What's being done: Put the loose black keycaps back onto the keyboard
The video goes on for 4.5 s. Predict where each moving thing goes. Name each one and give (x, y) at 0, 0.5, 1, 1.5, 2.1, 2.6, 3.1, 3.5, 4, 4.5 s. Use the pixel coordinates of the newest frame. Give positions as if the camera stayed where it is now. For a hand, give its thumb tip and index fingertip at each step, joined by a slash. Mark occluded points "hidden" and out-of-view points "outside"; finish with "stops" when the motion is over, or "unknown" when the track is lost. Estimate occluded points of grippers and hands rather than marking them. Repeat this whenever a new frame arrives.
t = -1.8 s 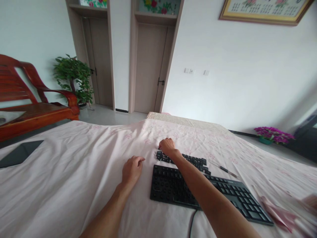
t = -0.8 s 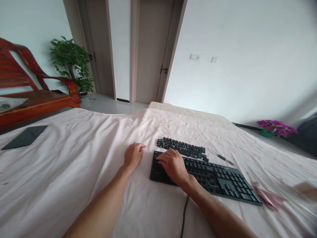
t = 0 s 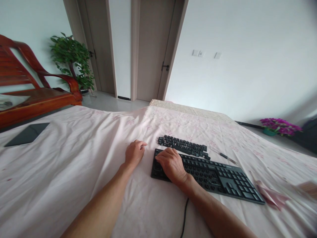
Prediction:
black keycap: hidden hidden hidden hidden hidden hidden (166, 135) (164, 135) (163, 157) (161, 160)
right hand: (157, 160)/(156, 161) (157, 159)/(156, 161) (158, 159)/(155, 161) (158, 160)/(155, 162) (161, 162)/(155, 164) (171, 135)/(168, 135) (167, 134)/(166, 135) (165, 133)/(164, 134) (164, 156)/(162, 156) (163, 161)/(161, 161)

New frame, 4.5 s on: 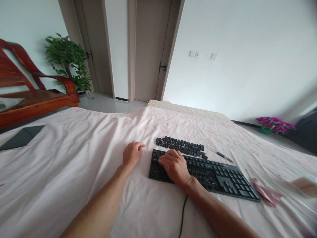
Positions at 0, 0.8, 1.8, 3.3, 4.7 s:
right hand: (160, 161)/(158, 162) (160, 161)/(158, 163) (162, 160)/(161, 163) (164, 163)/(159, 164) (167, 135)/(167, 136)

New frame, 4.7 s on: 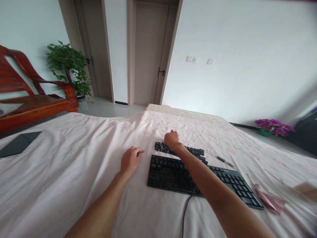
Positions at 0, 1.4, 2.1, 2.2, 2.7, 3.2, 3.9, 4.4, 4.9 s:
black keycap: (165, 141) (165, 165) (164, 166) (163, 166) (163, 166) (163, 167) (163, 167) (163, 167) hidden
right hand: (166, 140)/(166, 140) (166, 166)/(165, 165) (164, 169)/(163, 168) (164, 169)/(163, 168) (164, 170)/(164, 172) (167, 175)/(162, 171) (175, 144)/(172, 143) (170, 141)/(169, 142) (168, 141)/(168, 142)

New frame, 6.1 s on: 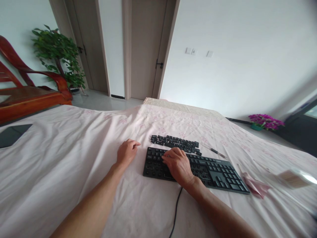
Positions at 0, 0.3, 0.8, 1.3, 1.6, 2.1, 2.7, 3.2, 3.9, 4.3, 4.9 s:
black keycap: hidden hidden hidden hidden (168, 135) (168, 135) (168, 157) stops
right hand: (163, 161)/(162, 160) (166, 163)/(162, 160) (171, 161)/(163, 159) (171, 135)/(170, 136) (169, 135)/(168, 135) (168, 135)/(168, 135) (169, 158)/(168, 158) (167, 161)/(167, 161) (167, 161)/(166, 160) (168, 161)/(167, 161) (171, 157)/(168, 157)

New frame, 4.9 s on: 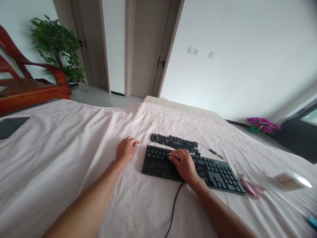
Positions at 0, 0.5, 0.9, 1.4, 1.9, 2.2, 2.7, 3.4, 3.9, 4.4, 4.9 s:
black keycap: hidden hidden hidden hidden hidden hidden hidden (171, 136) (171, 135) (173, 155) (171, 158)
right hand: (170, 156)/(168, 156) (168, 159)/(166, 158) (167, 159)/(166, 158) (167, 160)/(166, 159) (169, 164)/(166, 160) (171, 167)/(165, 161) (175, 135)/(173, 136) (172, 135)/(171, 135) (171, 134)/(171, 135) (173, 156)/(171, 155) (172, 160)/(170, 159)

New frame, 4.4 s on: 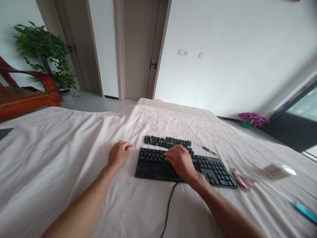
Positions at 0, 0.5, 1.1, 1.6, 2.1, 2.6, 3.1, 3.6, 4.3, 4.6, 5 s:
black keycap: hidden hidden hidden hidden hidden hidden hidden (168, 137) (166, 151) (168, 159) (168, 160)
right hand: (165, 157)/(164, 156) (164, 161)/(162, 160) (164, 162)/(162, 161) (163, 166)/(163, 162) (169, 153)/(166, 152) (171, 136)/(169, 137) (170, 136)/(168, 136) (168, 136)/(168, 136) (167, 150)/(166, 149) (169, 160)/(167, 160) (169, 161)/(167, 162)

